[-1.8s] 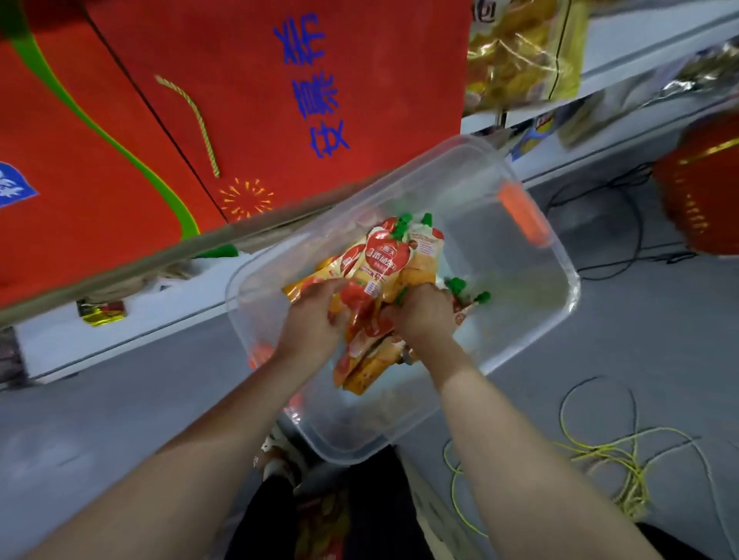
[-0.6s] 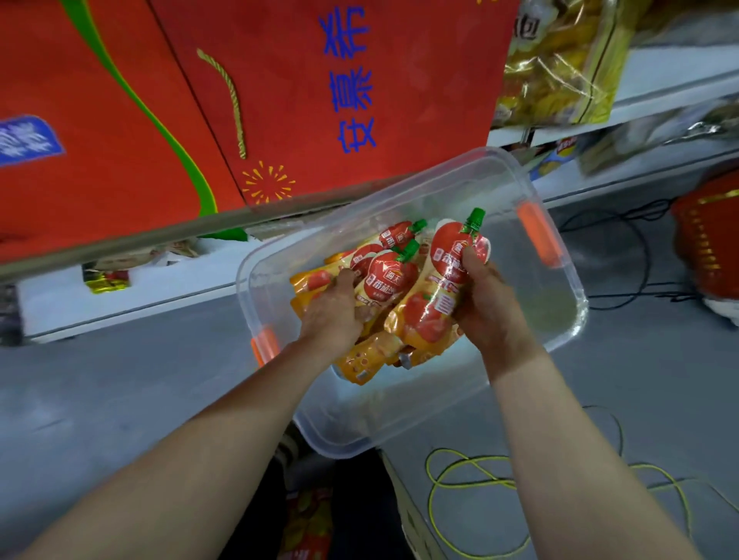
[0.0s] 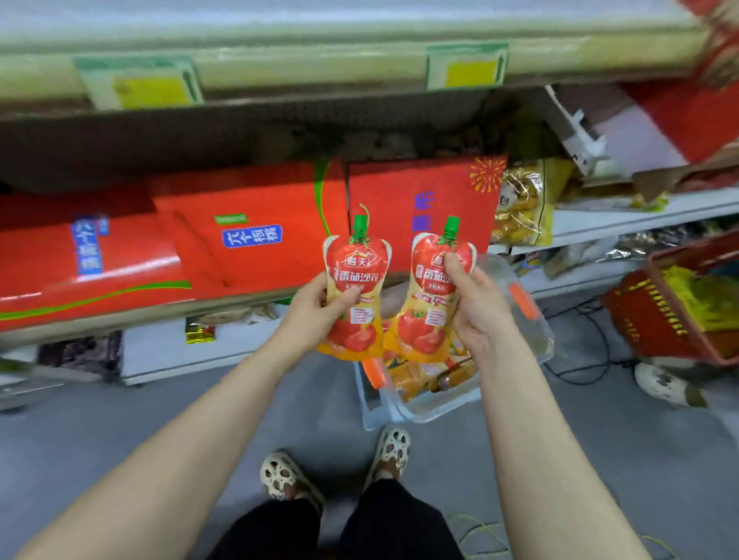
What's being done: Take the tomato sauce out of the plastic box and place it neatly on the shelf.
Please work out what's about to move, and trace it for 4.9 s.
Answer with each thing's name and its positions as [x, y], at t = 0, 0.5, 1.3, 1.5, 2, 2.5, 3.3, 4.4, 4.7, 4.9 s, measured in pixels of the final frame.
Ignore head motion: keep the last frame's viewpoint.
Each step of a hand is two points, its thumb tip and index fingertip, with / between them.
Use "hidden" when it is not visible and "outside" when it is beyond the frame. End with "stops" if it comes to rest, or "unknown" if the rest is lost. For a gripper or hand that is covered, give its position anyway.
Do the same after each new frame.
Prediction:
tomato sauce pouch with green cap: [432, 294] [146, 102] outside outside outside outside outside hidden hidden hidden
tomato sauce pouch with green cap: [354, 294] [30, 113] outside outside outside outside outside outside stops
left hand: [361, 288]/[357, 282] outside outside outside outside outside outside outside [276, 229]/[287, 208] [362, 307]/[372, 290]
right hand: [441, 260]/[435, 260] [139, 17]/[135, 3] outside outside outside outside outside outside [438, 280]/[424, 275] [474, 350]/[466, 340]

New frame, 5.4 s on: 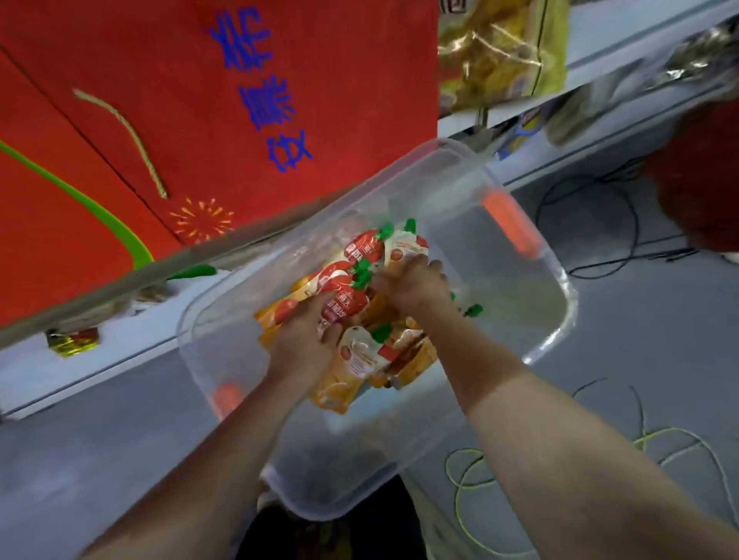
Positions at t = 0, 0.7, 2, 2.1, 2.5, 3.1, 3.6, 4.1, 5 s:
tomato sauce pouch with green cap: [404, 256] [419, 285] hidden hidden hidden hidden hidden hidden hidden
left hand: [337, 323]/[335, 291] [329, 328]/[317, 297] unknown
right hand: [380, 281]/[416, 262] [405, 295]/[404, 278] unknown

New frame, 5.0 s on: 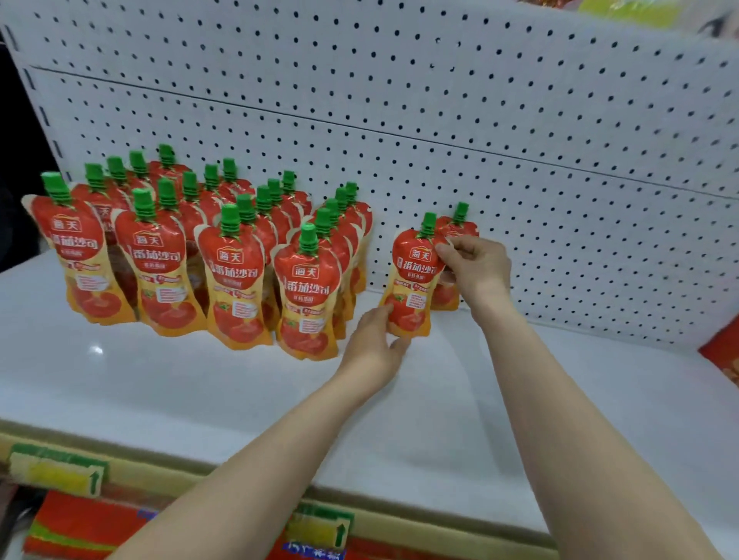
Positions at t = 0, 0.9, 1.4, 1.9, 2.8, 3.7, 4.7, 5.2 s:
tomato sauce pouch with green cap: [413, 281] [393, 257] stops
left hand: [407, 331]/[393, 299] [402, 313]/[379, 276] [433, 372]/[443, 344] outside outside outside outside outside
right hand: [438, 243]/[438, 246] [425, 226]/[420, 217] [507, 359]/[498, 338] outside outside outside outside outside

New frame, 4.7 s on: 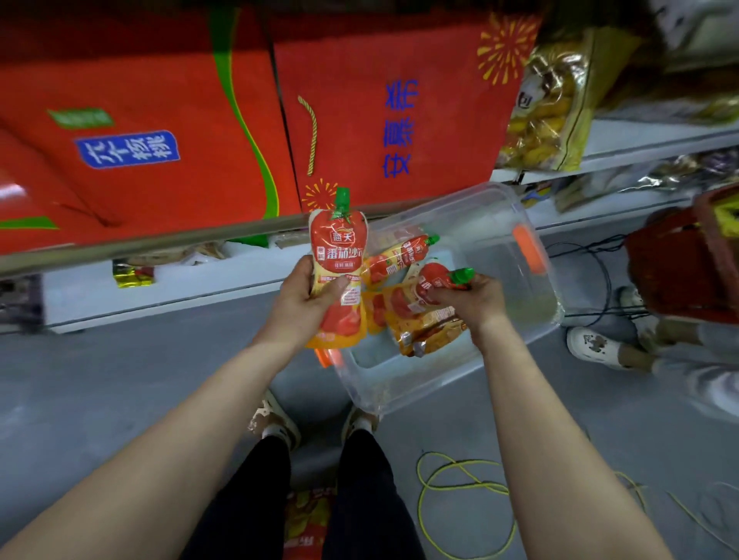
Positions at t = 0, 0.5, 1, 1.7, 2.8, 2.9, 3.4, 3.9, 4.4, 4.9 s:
tomato sauce pouch with green cap: [412, 298] [229, 136] hidden hidden hidden hidden hidden hidden hidden hidden
tomato sauce pouch with green cap: [338, 275] [84, 176] hidden hidden hidden hidden hidden hidden hidden hidden
left hand: [345, 278]/[340, 260] [33, 169]/[33, 110] unknown
right hand: [422, 297]/[437, 285] [260, 51]/[279, 9] unknown

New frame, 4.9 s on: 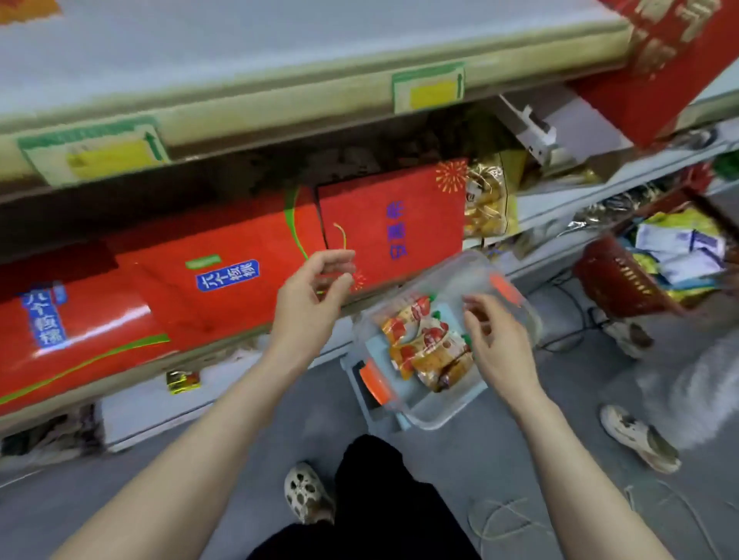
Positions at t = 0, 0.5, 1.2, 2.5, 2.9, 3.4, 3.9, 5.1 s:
tomato sauce pouch with green cap: hidden hidden [421, 332] [479, 324] [469, 305] [316, 206] outside hidden
tomato sauce pouch with green cap: [440, 358] [448, 349] [450, 334] [419, 336] [393, 316] [162, 239] outside outside
left hand: [347, 277]/[357, 256] [424, 357]/[425, 345] [452, 318]/[456, 326] [427, 338]/[414, 327] [396, 313]/[394, 306] [179, 226]/[145, 187] outside outside
right hand: [466, 312]/[461, 298] [472, 347]/[466, 338] [462, 317]/[461, 315] [471, 314]/[469, 313] [457, 292]/[457, 289] [334, 154]/[335, 128] outside outside

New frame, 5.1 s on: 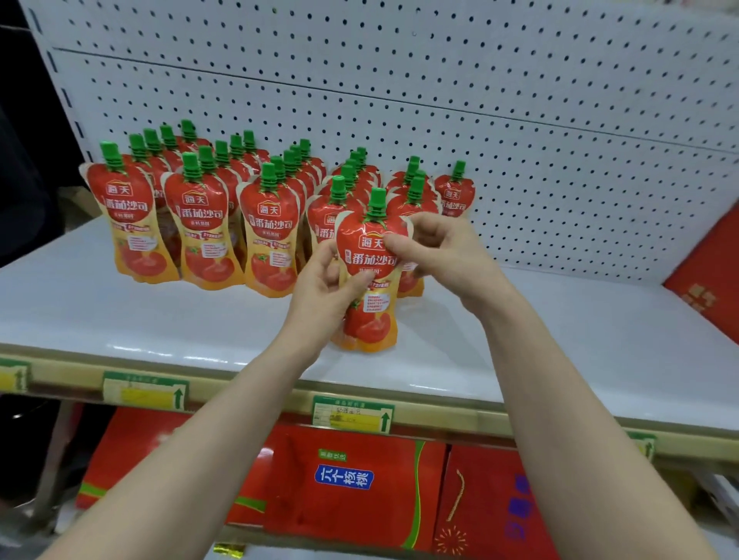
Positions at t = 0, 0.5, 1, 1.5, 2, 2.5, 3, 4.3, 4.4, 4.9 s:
tomato sauce pouch with green cap: [371, 277] [419, 260] [407, 253] [402, 253] [402, 253] hidden hidden hidden hidden hidden
left hand: [374, 270]/[363, 243] [389, 313]/[383, 282] [391, 310]/[380, 274] [389, 306]/[386, 277] [465, 474]/[486, 461] outside outside outside outside outside
right hand: [389, 232]/[388, 236] [440, 226]/[439, 228] [428, 219]/[423, 212] [439, 235]/[442, 226] [605, 514]/[590, 500] outside outside outside outside outside

